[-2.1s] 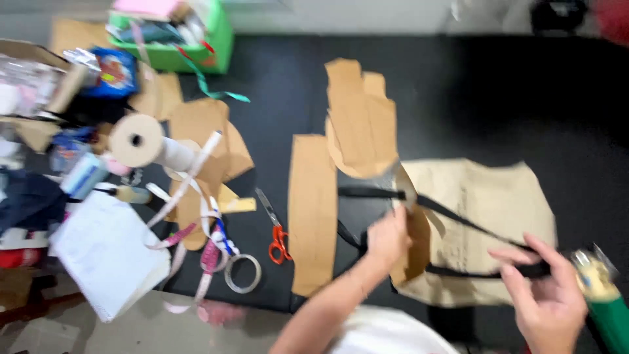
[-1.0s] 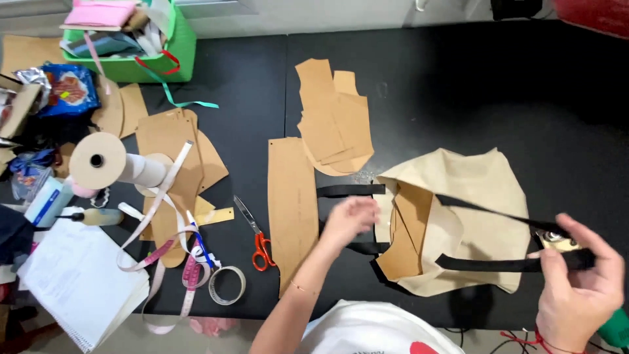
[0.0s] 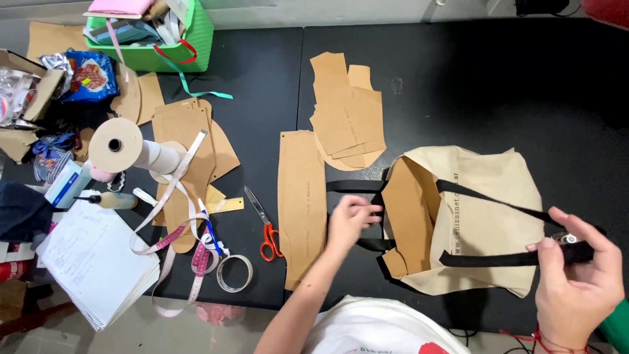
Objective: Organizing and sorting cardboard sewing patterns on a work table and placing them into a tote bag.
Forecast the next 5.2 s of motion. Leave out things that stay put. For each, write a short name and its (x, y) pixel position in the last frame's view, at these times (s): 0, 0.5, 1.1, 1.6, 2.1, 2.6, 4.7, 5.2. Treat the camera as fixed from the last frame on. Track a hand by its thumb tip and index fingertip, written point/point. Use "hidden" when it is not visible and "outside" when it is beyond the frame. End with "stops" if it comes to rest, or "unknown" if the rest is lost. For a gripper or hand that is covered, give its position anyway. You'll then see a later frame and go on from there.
long notched cardboard pattern: (405, 211) (406, 210) (359, 195) (342, 160) (349, 196) (332, 228) (316, 229) (316, 229)
long notched cardboard pattern: hidden hidden hidden hidden hidden hidden (450, 167) (429, 159)
left hand: (368, 207)/(364, 206) (391, 199)/(387, 199) (335, 187)/(332, 187) (321, 148)/(310, 167) (324, 175)/(308, 194) (333, 205)/(326, 186) (383, 212)/(363, 196) (379, 217)/(356, 199)
right hand: (549, 235)/(570, 220) (527, 227)/(550, 208) (531, 214)/(552, 195) (535, 215)/(556, 196) (570, 241)/(604, 217) (564, 243)/(601, 216) unknown

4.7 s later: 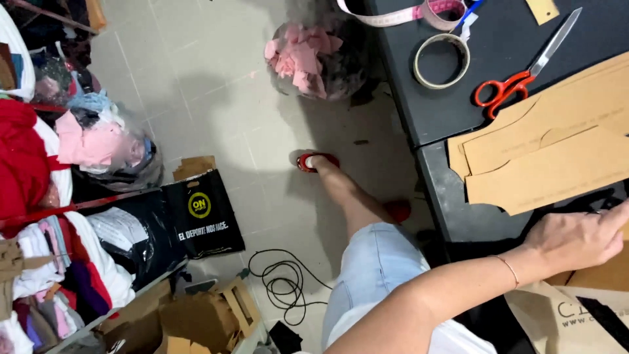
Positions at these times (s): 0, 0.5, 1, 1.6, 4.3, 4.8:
long notched cardboard pattern: (604, 267) (619, 244) (596, 222) (561, 196) (537, 168) (537, 168)
left hand: (615, 232)/outside (616, 233)/outside outside outside (284, 229)/(283, 228) (343, 183)/(338, 181)

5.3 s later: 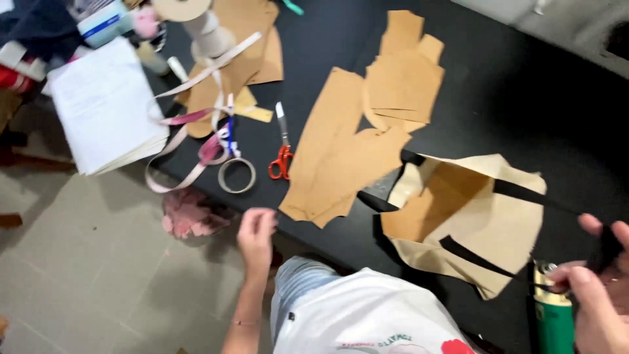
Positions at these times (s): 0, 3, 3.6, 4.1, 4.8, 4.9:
beige canvas tote bag with black straps: (470, 221) (538, 212) stops
stack of cardboard patterns: (432, 205) (363, 147) (404, 174) (416, 183) (448, 168) (459, 171)
left hand: (269, 218)/(273, 219) (350, 161)/(346, 142) (397, 184)/(387, 172) (407, 177)/(400, 172) (427, 190)/(424, 175) (439, 200)/(437, 179)
right hand: (577, 271)/(609, 226) (490, 226)/(507, 216) (442, 200)/(437, 190) (428, 195)/(446, 194) (428, 194)/(463, 183) (438, 193)/(461, 182)

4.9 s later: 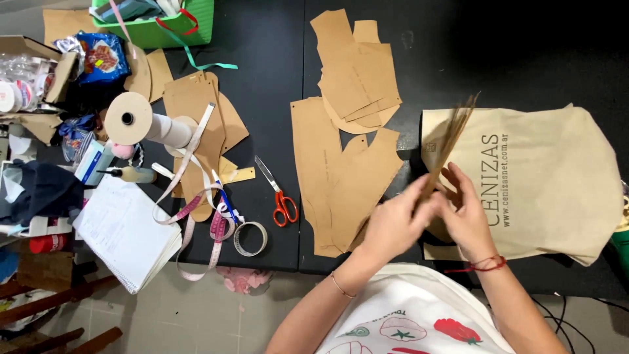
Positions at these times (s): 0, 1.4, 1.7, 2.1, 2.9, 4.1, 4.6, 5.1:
stack of cardboard patterns: (444, 157) (470, 197) (476, 196) (476, 192) (471, 193) (479, 184) stops
long round-tipped cardboard pattern: hidden (464, 180) (462, 176) (479, 181) (472, 188) (458, 181) (424, 160) (381, 169)
long round-tipped cardboard pattern: hidden hidden hidden hidden hidden (436, 161) (472, 162) (485, 158)
pear-shaped cardboard pattern: hidden (473, 215) (475, 208) (493, 217) hidden hidden hidden hidden
left hand: (431, 204)/(424, 178) (451, 229)/(433, 197) (438, 220)/(434, 197) (451, 243)/(456, 218) (441, 211)/(443, 185) (416, 196)/(403, 187) (379, 183)/(373, 179) (363, 183)/(346, 161)
right hand: (432, 190)/(454, 164) (460, 204)/(472, 196) (475, 202)/(484, 191) (497, 199)/(539, 184) (471, 199)/(480, 194) (470, 197)/(483, 177) (478, 193)/(490, 170) (494, 192)/(524, 166)

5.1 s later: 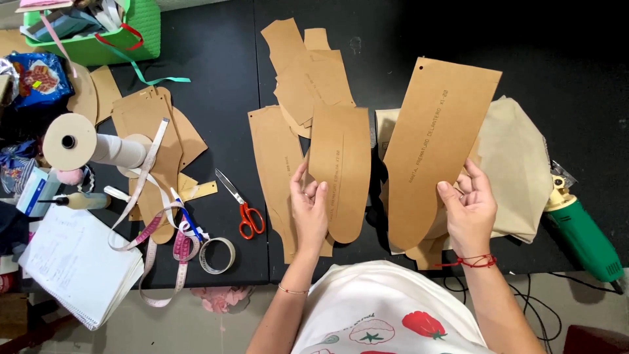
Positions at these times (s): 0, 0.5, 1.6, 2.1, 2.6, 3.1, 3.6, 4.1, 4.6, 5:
long round-tipped cardboard pattern: (339, 172) (317, 171) (185, 152) (194, 153) stops
long round-tipped cardboard pattern: (434, 152) (370, 161) (216, 151) (225, 139) (230, 152) stops
left hand: (322, 187)/(304, 167) (317, 194)/(312, 180) (180, 173)/(170, 158) (243, 182)/(220, 164) (326, 227)/(326, 203) (348, 239)/(334, 202) unknown
right hand: (443, 184)/(467, 158) (380, 186)/(387, 168) (364, 191)/(365, 174) (367, 196)/(366, 178) (438, 198)/(448, 181) (449, 199)/(465, 178) (454, 194)/(465, 179) (454, 196)/(465, 181) (454, 196)/(466, 179) (456, 195)/(474, 180)

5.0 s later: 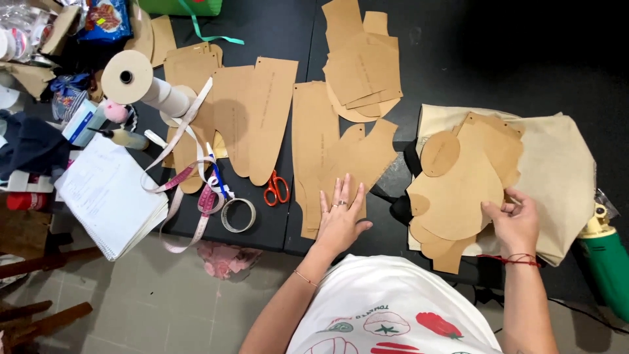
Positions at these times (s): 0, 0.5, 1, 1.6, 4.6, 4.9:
pear-shaped cardboard pattern: (460, 187) (543, 204) (482, 177) (369, 177) (442, 39) (442, 39)
left hand: (370, 223)/(363, 185) (383, 213)/(388, 190) (422, 209)/(420, 186) (335, 201)/(336, 190) (349, 187)/(341, 158) (348, 188)/(345, 160)
right hand: (487, 203)/(509, 192) (590, 217)/(605, 204) (521, 196)/(537, 186) (397, 197)/(406, 178) (476, 115)/(483, 98) (419, 172)/(436, 153)

